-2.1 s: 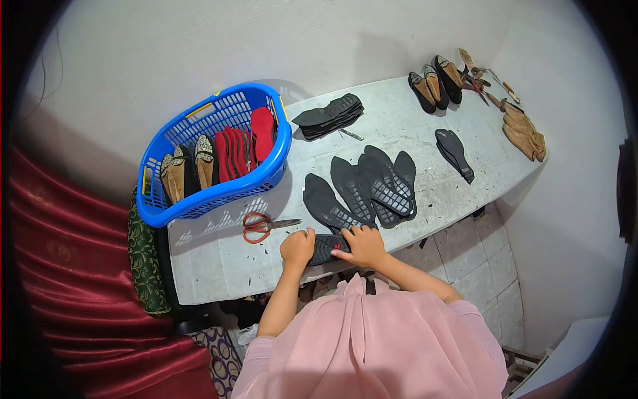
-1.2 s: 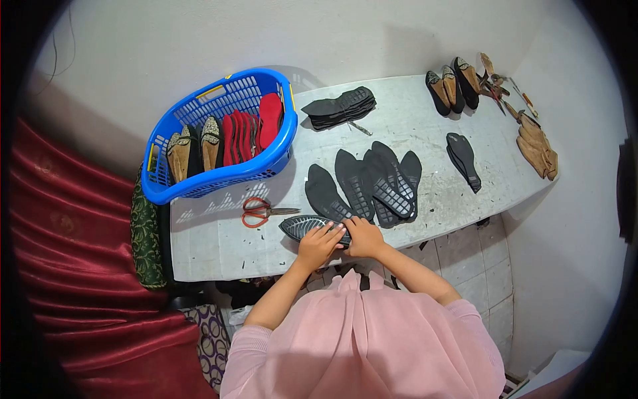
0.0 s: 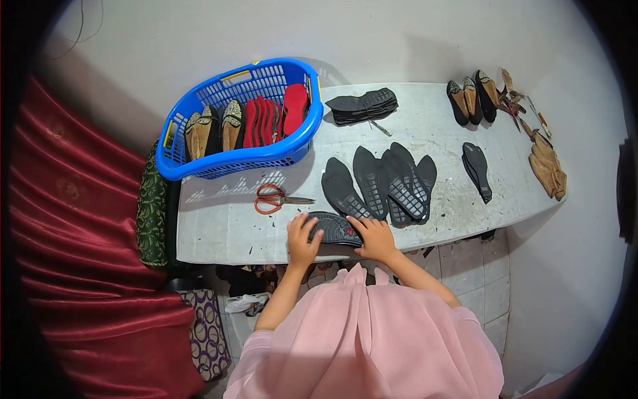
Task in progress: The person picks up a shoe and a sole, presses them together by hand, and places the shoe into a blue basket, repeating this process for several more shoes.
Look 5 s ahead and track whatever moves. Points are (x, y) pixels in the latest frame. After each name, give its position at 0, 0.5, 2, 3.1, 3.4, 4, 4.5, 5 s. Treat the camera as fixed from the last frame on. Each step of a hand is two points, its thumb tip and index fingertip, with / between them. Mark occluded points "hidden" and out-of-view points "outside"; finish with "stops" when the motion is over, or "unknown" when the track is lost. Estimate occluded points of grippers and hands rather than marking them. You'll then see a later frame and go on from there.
black loafer with silver patterned toe: (335, 229) (329, 228) (336, 231) (339, 235) (339, 234) (337, 227) (343, 228) (341, 210)
left hand: (319, 232)/(315, 220) (308, 205)/(308, 212) (347, 220)/(344, 215) (351, 254)/(362, 224) (350, 251)/(362, 222) (300, 234)/(314, 221) (312, 227)/(313, 207) (298, 209)/(311, 182)
right hand: (358, 248)/(350, 217) (336, 236)/(350, 222) (352, 222)/(358, 225) (366, 255)/(368, 225) (368, 251)/(367, 225) (365, 250)/(353, 225) (372, 247)/(363, 219) (387, 231)/(352, 229)

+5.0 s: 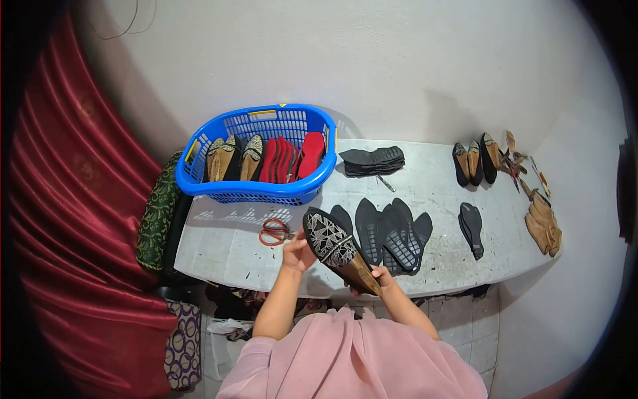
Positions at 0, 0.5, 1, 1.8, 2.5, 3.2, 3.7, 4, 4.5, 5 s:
black loafer with silver patterned toe: (339, 250) (314, 254) (268, 235) (195, 157) stops
left hand: (301, 243)/(316, 222) (278, 238)/(299, 228) (276, 254)/(252, 224) (191, 145)/(198, 144) (182, 142)/(181, 137) (237, 211)/(233, 200) (285, 224)/(279, 211) (371, 232)/(368, 217) (428, 238)/(430, 222) (429, 237)/(430, 221)
right hand: (377, 275)/(346, 269) (349, 270)/(322, 273) (297, 257)/(279, 250) (197, 168)/(204, 157) (200, 176)/(203, 163) (330, 239)/(330, 236) (394, 239)/(394, 236) (439, 238)/(438, 234) (478, 216)/(477, 213) (493, 159)/(501, 163)

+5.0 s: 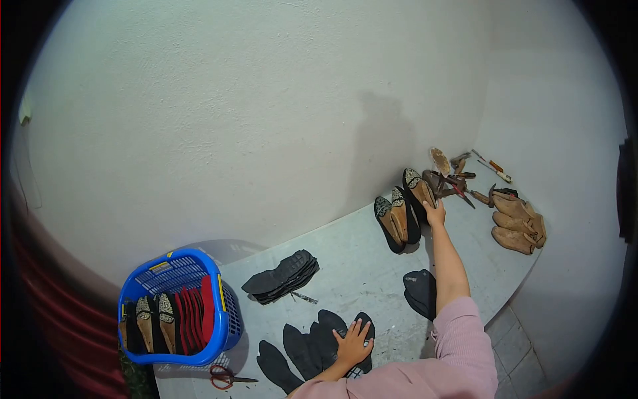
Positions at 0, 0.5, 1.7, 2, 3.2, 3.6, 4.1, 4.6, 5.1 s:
black loafer with gold patterned toe: (420, 194) (401, 213) (286, 396) (330, 372) (398, 374) (398, 378) (380, 388) (355, 379) (330, 371)
black rubber sole: (277, 367) (277, 367) (277, 367) (277, 367) (290, 372) (297, 381) (331, 379) (346, 387) (325, 380)
left hand: (372, 340)/(368, 323) (363, 336)/(362, 327) outside/(277, 385) (265, 384)/(270, 375) (269, 363)/(283, 356) (256, 371)/(283, 362) (287, 367)/(334, 359) (300, 362)/(351, 352) (281, 364)/(310, 341)
right hand: (426, 203)/(438, 199) (425, 241)/(427, 230) outside/(293, 397) (335, 389)/(333, 379) (400, 394)/(401, 383) outside/(402, 385) outside/(405, 385) outside/(383, 377) (351, 398)/(352, 364)

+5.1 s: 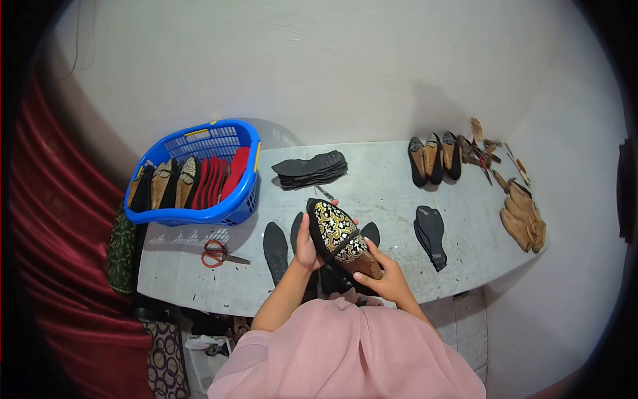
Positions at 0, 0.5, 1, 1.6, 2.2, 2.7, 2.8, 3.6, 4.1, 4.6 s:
black loafer with gold patterned toe: (342, 242) (342, 242) (344, 239) (346, 241) (340, 261) (281, 289) (259, 294) (225, 299) (223, 300) (216, 290)
black rubber sole: (334, 250) (340, 247) (342, 244) (344, 247) (337, 276) (283, 279) (260, 282) (225, 289) (223, 289) (216, 283)
left hand: (305, 211)/(337, 202) (303, 221)/(326, 196) (305, 218)/(328, 196) (308, 220)/(330, 201) (304, 246)/(313, 239) (251, 285)/(251, 272) (230, 288)/(230, 280) (194, 282)/(196, 281) (189, 280)/(199, 283) (191, 284)/(189, 276)
right hand: (354, 276)/(366, 238) (392, 244)/(368, 242) (382, 256)/(372, 254) (398, 254)/(381, 253) (380, 286)/(372, 262) (313, 318)/(308, 280) (289, 319)/(284, 280) (246, 296)/(248, 284) (249, 295)/(251, 288) (246, 302)/(246, 284)

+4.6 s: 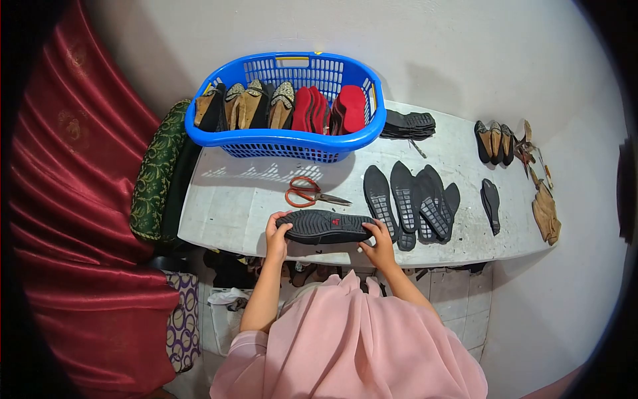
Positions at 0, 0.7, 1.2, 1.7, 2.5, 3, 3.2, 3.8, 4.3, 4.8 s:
black rubber sole: (325, 223) (324, 235) (326, 239) (331, 232) (330, 231) (331, 230) (330, 231) (330, 230) (325, 228) (323, 231)
left hand: (290, 225)/(286, 214) (291, 222)/(280, 218) (334, 219)/(326, 220) (341, 221)/(334, 218) (350, 245)/(347, 223) (344, 218)/(333, 225) (343, 218)/(334, 226) (338, 219)/(331, 208) (318, 230)/(312, 211) (306, 232)/(301, 216)
right hand: (358, 245)/(365, 225) (348, 224)/(355, 216) (340, 225)/(347, 230) (353, 219)/(359, 229) (367, 216)/(365, 227) (351, 219)/(357, 222) (353, 220)/(357, 223) (349, 213)/(352, 224) (341, 212)/(346, 220) (316, 224)/(329, 223)

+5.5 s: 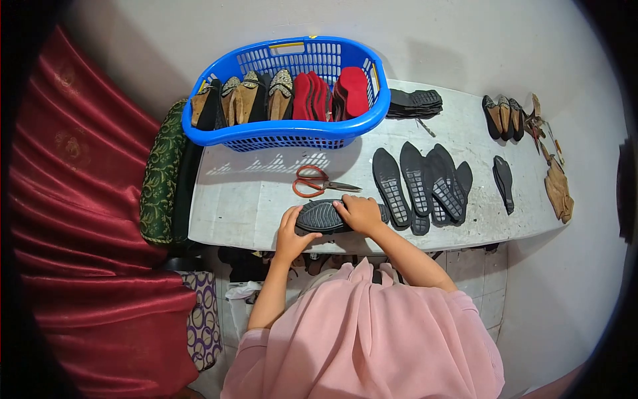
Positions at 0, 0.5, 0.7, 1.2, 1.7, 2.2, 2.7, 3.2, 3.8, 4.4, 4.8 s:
black loafer with gold patterned toe: (337, 219) (336, 220) (338, 225) (335, 228) (340, 234) (341, 231) (341, 220) (345, 219) stops
black rubber sole: (337, 214) (336, 215) (338, 221) (335, 224) (340, 230) (340, 227) (340, 215) (344, 215) (346, 208) (347, 207) (347, 213)
left hand: (319, 234)/(300, 207) (319, 194)/(314, 208) (321, 198)/(316, 214) (299, 218)/(307, 234) (305, 230)/(306, 236) (305, 221)/(305, 232) (354, 234)/(351, 204) (354, 234)/(354, 207) (351, 224)/(352, 202) (355, 224)/(353, 211) (371, 198)/(365, 197)
right hand: (336, 205)/(347, 207) (336, 205)/(348, 206) (323, 194)/(336, 208) (320, 204)/(331, 213) (307, 222)/(317, 224) (360, 242)/(354, 209) (361, 232)/(357, 203) (367, 232)/(358, 213) (369, 227)/(356, 216) (374, 219)/(369, 209) (379, 198)/(378, 203)

